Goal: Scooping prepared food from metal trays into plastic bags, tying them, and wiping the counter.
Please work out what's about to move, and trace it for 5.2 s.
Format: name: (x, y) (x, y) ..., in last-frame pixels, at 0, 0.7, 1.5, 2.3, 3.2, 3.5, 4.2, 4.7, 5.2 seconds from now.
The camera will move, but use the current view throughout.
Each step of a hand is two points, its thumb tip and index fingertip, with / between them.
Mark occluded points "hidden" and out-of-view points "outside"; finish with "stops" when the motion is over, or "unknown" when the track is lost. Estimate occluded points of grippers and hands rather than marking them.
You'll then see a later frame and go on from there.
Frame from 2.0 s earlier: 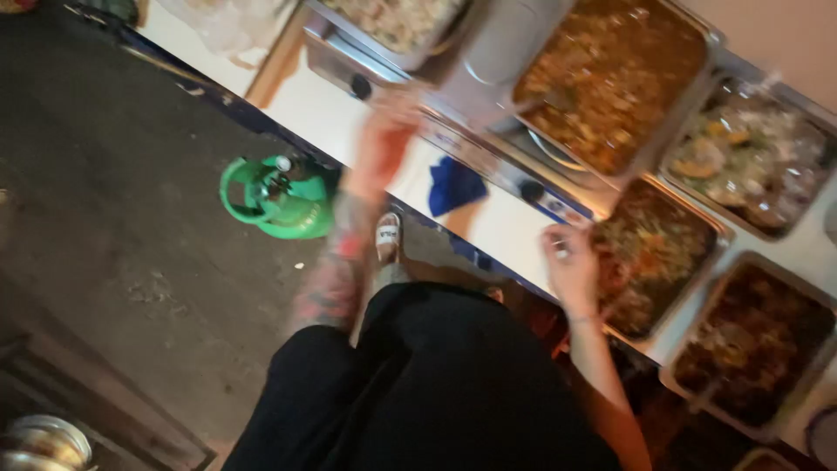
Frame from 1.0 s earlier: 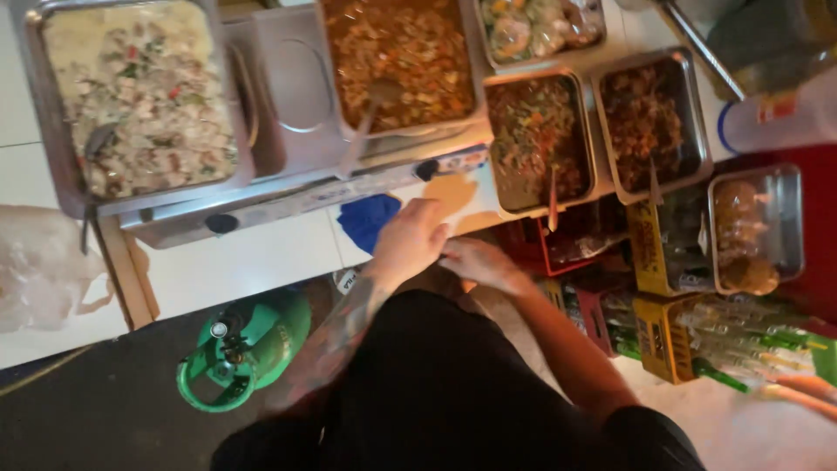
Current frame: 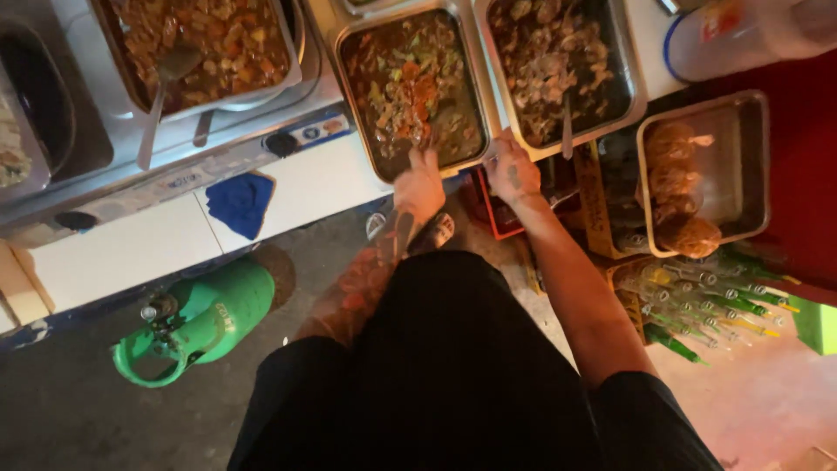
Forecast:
blue cloth: (241, 203) (241, 203) (241, 203) (265, 200) (433, 184) (454, 180) (453, 188) (447, 190) (465, 186)
metal serving spoon: (421, 137) (410, 134) (389, 135) stops
left hand: (433, 178)/(430, 157) (407, 161)/(410, 140) (386, 166)/(386, 133) (266, 207)/(249, 200) (380, 232)/(378, 220) (378, 232)/(375, 220) (371, 233)/(369, 223) stops
right hand: (484, 161)/(493, 142) (484, 155)/(491, 145) (488, 153)/(493, 141) (433, 223)/(432, 210) (429, 186)/(435, 170) (451, 181)/(456, 164) (459, 166)/(464, 174) (448, 170)/(456, 176) (476, 172)/(482, 174)

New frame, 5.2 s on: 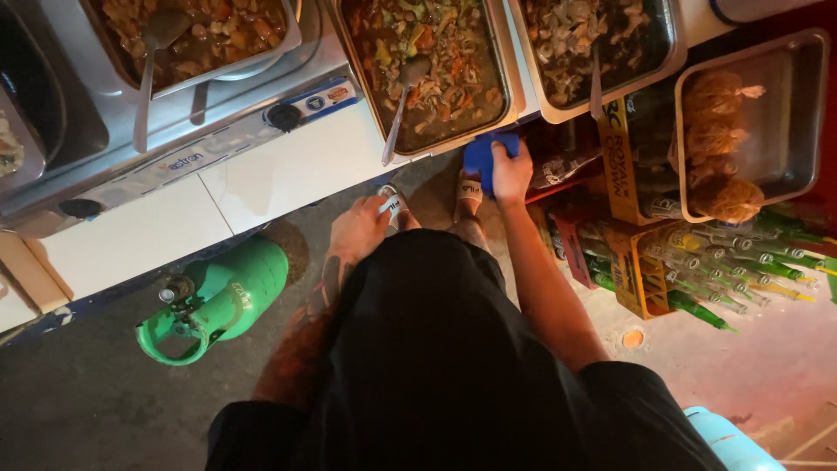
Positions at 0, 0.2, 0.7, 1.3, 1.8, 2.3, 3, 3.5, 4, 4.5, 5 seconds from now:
blue cloth: (485, 157) (492, 137) (494, 136) (387, 185) (489, 162) (271, 171) stops
tied bag of yellow food with red chili: (730, 199) (730, 199) (730, 199) (730, 199) (730, 199) (730, 199) (738, 204) outside outside outside (806, 64)
left hand: (388, 214)/(384, 202) (389, 214)/(386, 202) (393, 213)/(389, 201) (384, 178)/(371, 154) (492, 178)/(493, 142) (274, 173)/(242, 163) (424, 192)/(417, 183) (713, 233)/(727, 179) (803, 237)/(811, 167) (758, 220)/(762, 157) (629, 190)/(621, 170)
right hand: (496, 141)/(502, 143) (489, 129)/(495, 134) (499, 126)/(509, 131) (434, 156)/(432, 157) (491, 146)/(480, 141) (598, 196)/(606, 190) (738, 198)/(775, 208) outside outside outside (798, 66)/(836, 54)

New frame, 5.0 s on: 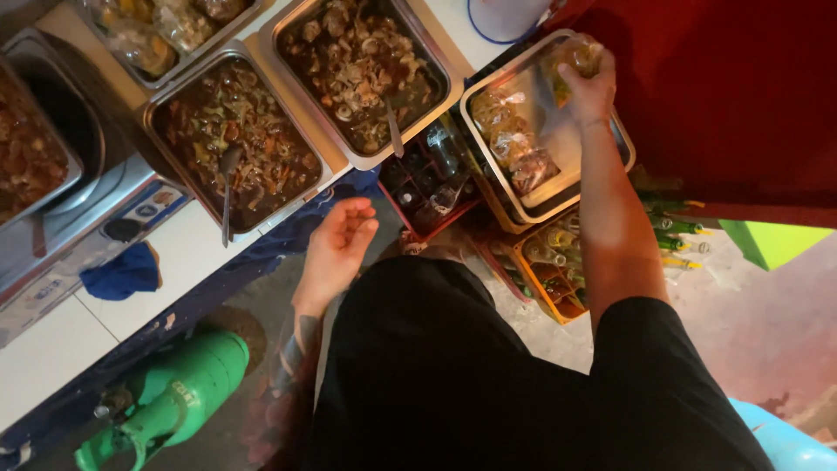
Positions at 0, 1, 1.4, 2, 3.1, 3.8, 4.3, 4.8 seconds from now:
tied bag of yellow food: (510, 137) (549, 130) (564, 98) (549, 77) stops
tied bag of yellow food: (494, 107) (494, 107) (494, 107) (502, 104) (513, 98) stops
clear bag of brown meat: (532, 170) (532, 170) (532, 170) (532, 170) (540, 147) (407, 134) (292, 159) (298, 219)
left hand: (373, 223)/(368, 206) (383, 220)/(378, 204) (375, 222)/(373, 209) (375, 221)/(372, 208) (429, 203)/(420, 177) (369, 184)/(350, 137) (253, 204)/(243, 175) (266, 237)/(255, 219)
right hand: (563, 65)/(591, 46) (565, 119)/(578, 122) (571, 91)/(592, 71) (479, 125)/(519, 84) (538, 158)/(560, 126) (426, 165)/(404, 102) (245, 166)/(250, 137) (278, 214)/(287, 201)

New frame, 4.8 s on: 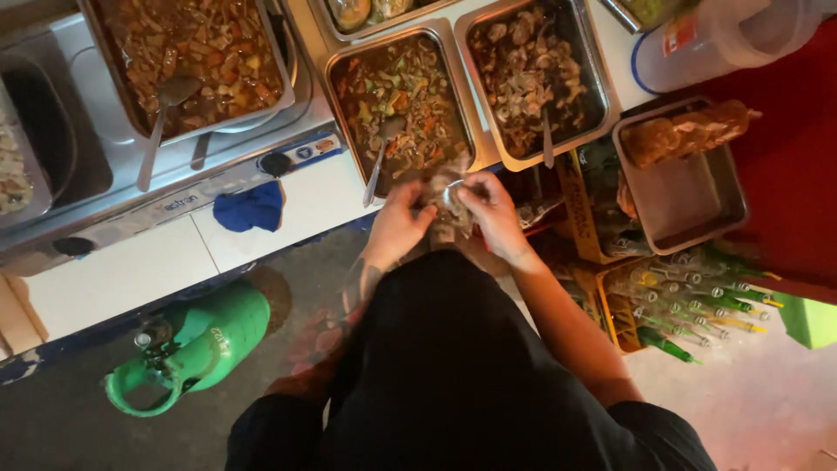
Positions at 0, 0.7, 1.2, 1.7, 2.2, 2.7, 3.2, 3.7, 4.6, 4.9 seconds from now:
clear bag of brown meat: (445, 199) (608, 31) (619, 5) (609, 4) outside (619, 5) outside outside (600, 9) outside
left hand: (434, 208)/(422, 188) (574, 63)/(566, 36) (580, 42)/(578, 21) (559, 27)/(559, 20) (571, 27)/(568, 25) (568, 13)/(567, 14) (547, 14)/(541, 13) (552, 29)/(547, 36) (543, 40)/(546, 34) (563, 19)/(575, 18)
right hand: (458, 189)/(465, 180) (567, 62)/(571, 59) (571, 56)/(574, 47) (572, 40)/(578, 38) (583, 36)/(586, 34) (586, 56)/(580, 53) (600, 63)/(599, 69) (590, 28)/(599, 34) (583, 45)/(580, 45) (590, 37)/(595, 23)

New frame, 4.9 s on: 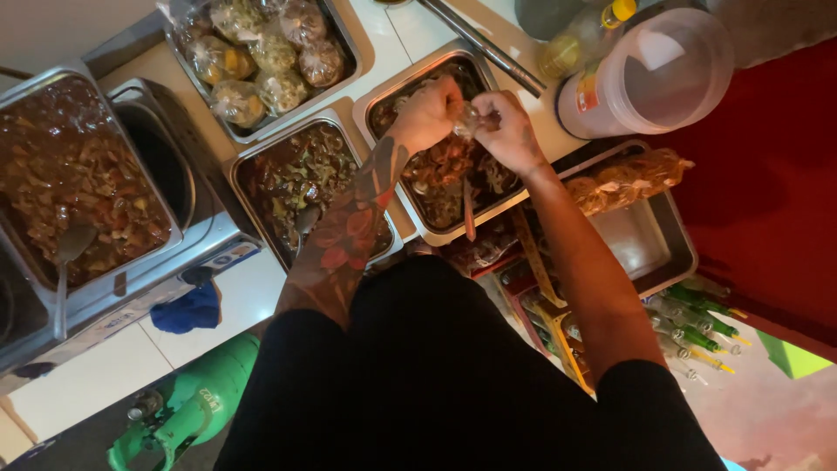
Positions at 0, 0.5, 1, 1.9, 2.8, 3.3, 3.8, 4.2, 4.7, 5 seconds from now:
blue cloth: (187, 307) (187, 307) (187, 307) (187, 307) (187, 307) (154, 347) (143, 347) (119, 359) (149, 338) (147, 339)
clear bag of brown meat: (458, 135) (449, 136) (455, 148) (452, 128) outside hidden hidden hidden hidden hidden
left hand: (446, 110)/(456, 110) (454, 117)/(464, 99) (453, 118)/(459, 118) (449, 123)/(443, 116) outside (53, 406)/(29, 406) (157, 361)/(141, 346) outside outside outside
right hand: (477, 124)/(477, 113) (465, 122)/(464, 115) (478, 134)/(471, 132) (509, 107)/(514, 94) (186, 357)/(184, 340) (141, 356)/(152, 329) (128, 356)/(142, 338) (156, 369)/(149, 353) (168, 342)/(166, 318) (165, 340)/(166, 324)

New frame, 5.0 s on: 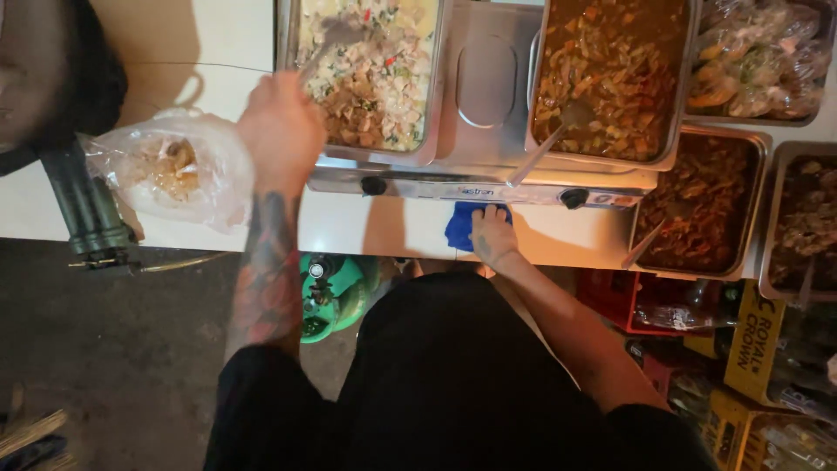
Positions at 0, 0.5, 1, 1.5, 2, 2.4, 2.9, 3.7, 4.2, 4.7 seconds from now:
blue cloth: (468, 225) (482, 226) stops
metal spoon with creamy sauce: (322, 50) (384, 45) (393, 103) (352, 77) (316, 19) (344, 78) (371, 43) (378, 99) (352, 114) (307, 36)
left hand: (304, 99)/(295, 92) (354, 83)/(367, 60) (367, 136)/(366, 137) (321, 125)/(316, 122) (308, 63)/(314, 53) (322, 120)/(319, 112) (352, 82)/(350, 65) (362, 131)/(362, 134) (341, 147)/(341, 142) (299, 56)/(294, 43)
right hand: (470, 234)/(480, 221) (483, 235)/(497, 220) (485, 240)/(499, 219) (487, 237)/(498, 217) (487, 238)/(501, 214) (487, 237)/(499, 216) (487, 237)/(500, 214) (486, 236)/(498, 217) (489, 237)/(498, 215) (501, 237)/(500, 213)

